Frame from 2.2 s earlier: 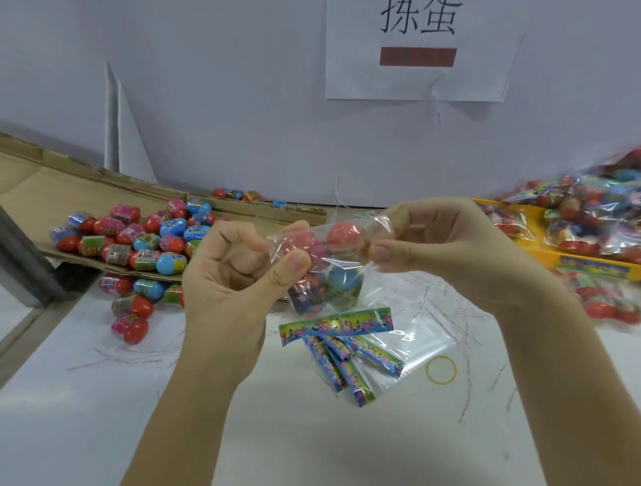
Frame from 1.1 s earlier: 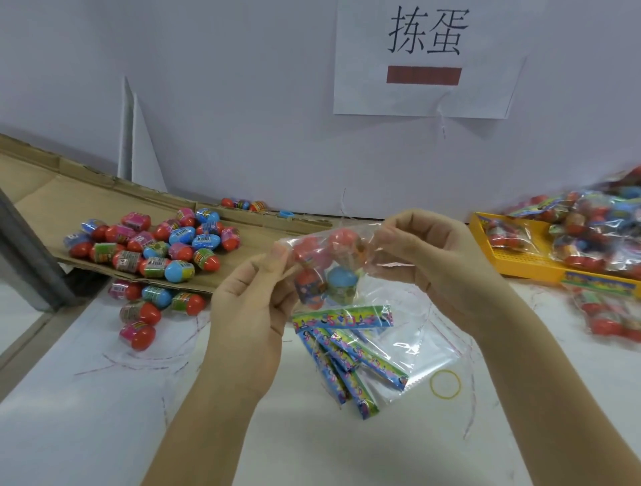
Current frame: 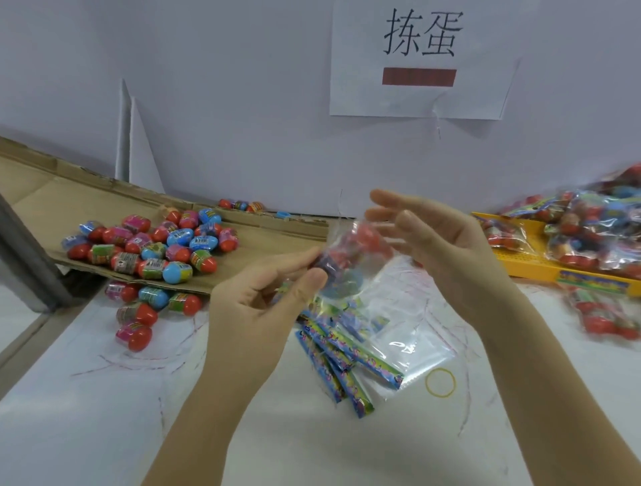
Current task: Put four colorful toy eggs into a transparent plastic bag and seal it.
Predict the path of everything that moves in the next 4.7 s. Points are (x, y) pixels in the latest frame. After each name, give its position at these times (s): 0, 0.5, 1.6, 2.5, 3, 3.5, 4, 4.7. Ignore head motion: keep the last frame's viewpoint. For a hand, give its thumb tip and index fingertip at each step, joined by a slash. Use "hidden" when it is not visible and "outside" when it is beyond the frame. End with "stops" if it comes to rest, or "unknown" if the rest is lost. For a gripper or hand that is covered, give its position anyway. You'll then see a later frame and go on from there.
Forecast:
clear bag prefilled with four toy eggs: (343, 271) (356, 279) (318, 286) (397, 263) hidden hidden hidden hidden
clear plastic bag with colorful header: (403, 346) (403, 346) (403, 346) (403, 346) (403, 346) (403, 346) (382, 292) (329, 302)
left hand: (321, 272)/(318, 242) (301, 257)/(313, 239) (288, 259)/(296, 251) (227, 240)/(238, 237) unknown
right hand: (388, 213)/(375, 190) (391, 206)/(382, 214) (328, 267)/(337, 218) (432, 211)/(430, 224) unknown

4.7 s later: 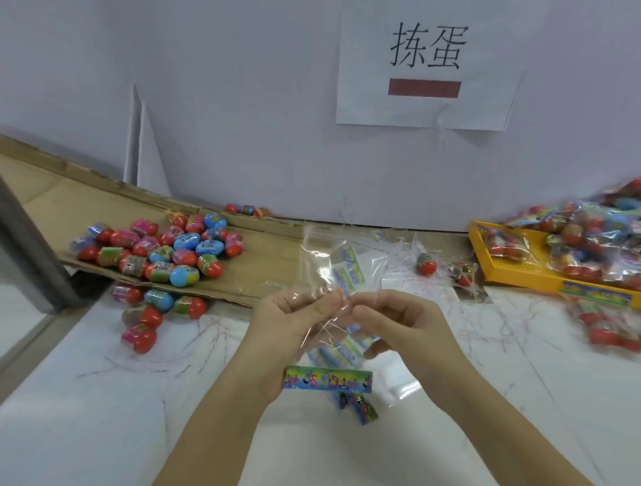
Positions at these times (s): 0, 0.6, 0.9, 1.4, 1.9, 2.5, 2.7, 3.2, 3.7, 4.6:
clear plastic bag with colorful header: (335, 309) (380, 319) (367, 351) (358, 338) (447, 287) (467, 277) (474, 274) (471, 273) (405, 296) (231, 270)
left hand: (344, 301)/(347, 298) (305, 273)/(309, 278) (308, 291)/(314, 286) (355, 293)/(356, 284) (370, 312)/(342, 265) (381, 253)/(378, 237) (379, 221)/(375, 213) (364, 220)/(347, 232) (350, 305)/(360, 279) (217, 237)/(245, 246)
right hand: (354, 314)/(342, 306) (378, 303)/(377, 311) (366, 319)/(373, 327) (368, 328)/(361, 321) (460, 269)/(461, 261) (489, 262)/(496, 251) (500, 256)/(511, 246) (494, 259)/(503, 249) (414, 285)/(414, 284) (300, 250)/(295, 240)

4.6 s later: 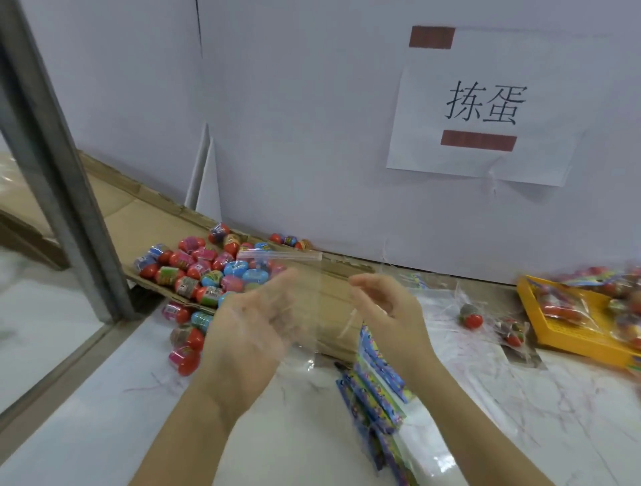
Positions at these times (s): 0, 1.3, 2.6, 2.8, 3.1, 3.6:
clear plastic bag with colorful header: (282, 306) (325, 332) (318, 345) stops
red toy egg with pink wrapper: hidden (353, 293) (342, 301) (342, 303) (319, 326) (305, 351)
left hand: (275, 274)/(293, 281) (347, 335)/(337, 306) (348, 328)/(343, 295) (340, 331)/(337, 293) (346, 337)/(337, 297) (319, 310)/(317, 289)
right hand: (348, 291)/(344, 282) (351, 291)/(340, 276) (336, 312)/(342, 289) (334, 314)/(348, 295) (333, 315)/(323, 312) (334, 313)/(370, 242)

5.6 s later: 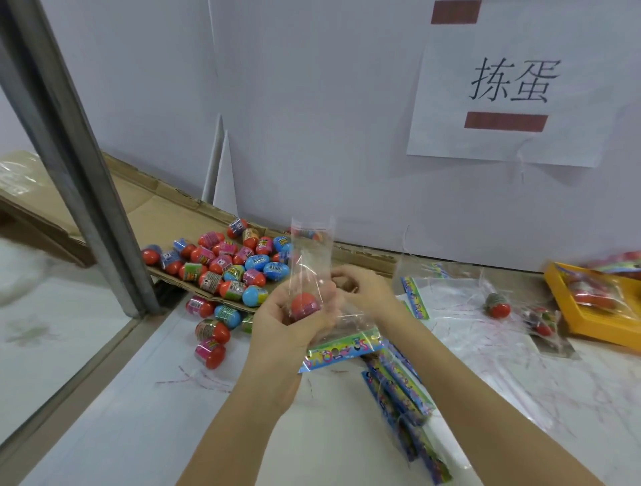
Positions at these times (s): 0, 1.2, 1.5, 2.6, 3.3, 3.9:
clear plastic bag with colorful header: (322, 301) (375, 320) (382, 319) (383, 340) (357, 305) (357, 312)
red toy egg with pink wrapper: (304, 307) (351, 325) (350, 328) (357, 348) (348, 297) (355, 299)
red toy egg with green-brown wrapper: hidden (384, 293) (374, 304) (397, 338) (380, 312) (373, 338)
left hand: (345, 320)/(327, 276) (390, 331)/(379, 293) (390, 331)/(374, 296) (395, 325)/(387, 297) (373, 322)/(369, 299) (381, 331)/(372, 294)
right hand: (327, 289)/(318, 275) (388, 272)/(381, 274) (374, 306)/(383, 253) (421, 319)/(412, 314) (406, 281)/(390, 293) (413, 317)/(382, 319)

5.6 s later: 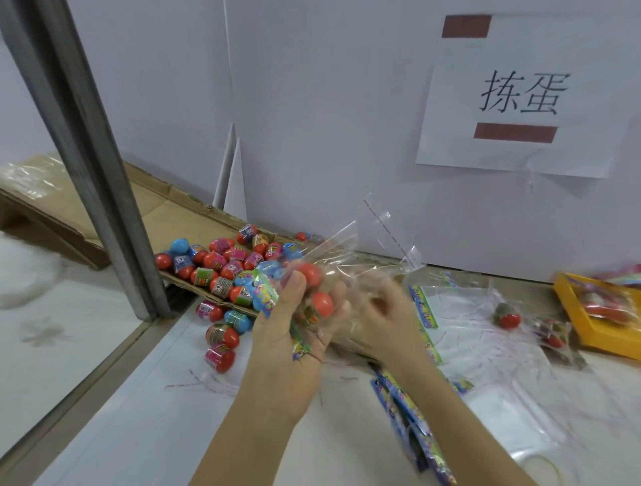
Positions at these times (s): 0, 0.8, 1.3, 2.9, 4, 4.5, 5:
clear plastic bag with colorful header: (322, 286) (355, 319) (377, 354) (335, 307) (365, 331) (362, 327) (370, 323)
red toy egg with pink wrapper: (303, 275) (347, 313) (372, 349) (306, 314) (334, 332) (332, 328) (359, 336)
red toy egg with green-brown wrapper: (316, 308) (366, 345) (388, 395) (336, 340) (363, 362) (364, 354) (391, 341)
red toy egg with green wrapper: hidden (405, 297) (411, 320) (333, 285) (359, 299) (352, 292) (360, 294)
blue toy egg with green wrapper: (269, 304) (269, 304) (269, 304) (411, 211) (392, 312) (386, 313) (387, 300)
left hand: (306, 279)/(318, 262) (384, 321)/(367, 295) (413, 389)/(396, 327) (348, 311)/(327, 267) (387, 342)/(366, 286) (379, 324)/(355, 277) (354, 294)/(355, 285)
right hand: (344, 294)/(340, 285) (407, 320)/(411, 282) (420, 338)/(411, 309) (419, 208)/(413, 202) (405, 295)/(402, 292) (417, 285)/(394, 259) (394, 281)/(389, 283)

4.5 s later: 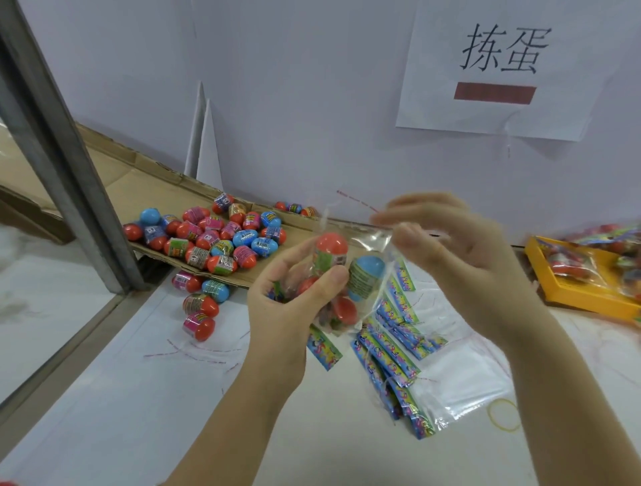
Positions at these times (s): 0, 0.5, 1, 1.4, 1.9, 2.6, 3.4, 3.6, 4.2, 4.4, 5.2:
clear plastic bag with colorful header: (339, 286) (347, 282) (346, 290) (342, 306) (355, 331) (358, 330) (347, 330) (362, 319) (369, 303) (370, 306) (396, 328)
red toy egg with pink wrapper: (309, 288) (335, 295) (332, 311) (329, 333) (342, 351) (343, 355) (335, 350) (351, 343) (357, 326) (356, 326) (379, 343)
red toy egg with green-brown wrapper: (340, 312) (367, 299) (363, 307) (358, 333) (371, 354) (365, 358) (364, 352) (382, 342) (387, 328) (388, 328) (415, 343)
red toy egg with green wrapper: (329, 253) (338, 255) (332, 276) (327, 289) (351, 310) (354, 319) (339, 310) (349, 304) (353, 289) (355, 285) (376, 297)
blue toy egg with green wrapper: (365, 276) (367, 263) (362, 274) (359, 294) (366, 303) (378, 316) (363, 311) (376, 300) (382, 287) (384, 285) (408, 295)
left hand: (355, 281)/(331, 237) (330, 254)/(332, 247) (318, 259)/(326, 252) (311, 257)/(310, 236) (336, 277)/(337, 239) (344, 276)/(351, 250) (323, 272)/(319, 251) (328, 269)/(322, 244) (334, 273)/(347, 259) (334, 272)/(345, 261) (345, 279)/(361, 256)
right hand: (390, 235)/(368, 214) (369, 238)/(365, 241) (357, 249)/(356, 252) (365, 237)/(375, 215) (347, 242)/(345, 236) (384, 239)/(381, 243) (544, 302)/(520, 281) (468, 258)/(462, 234) (394, 261)/(387, 263) (399, 260)/(396, 259) (442, 279)/(429, 267)

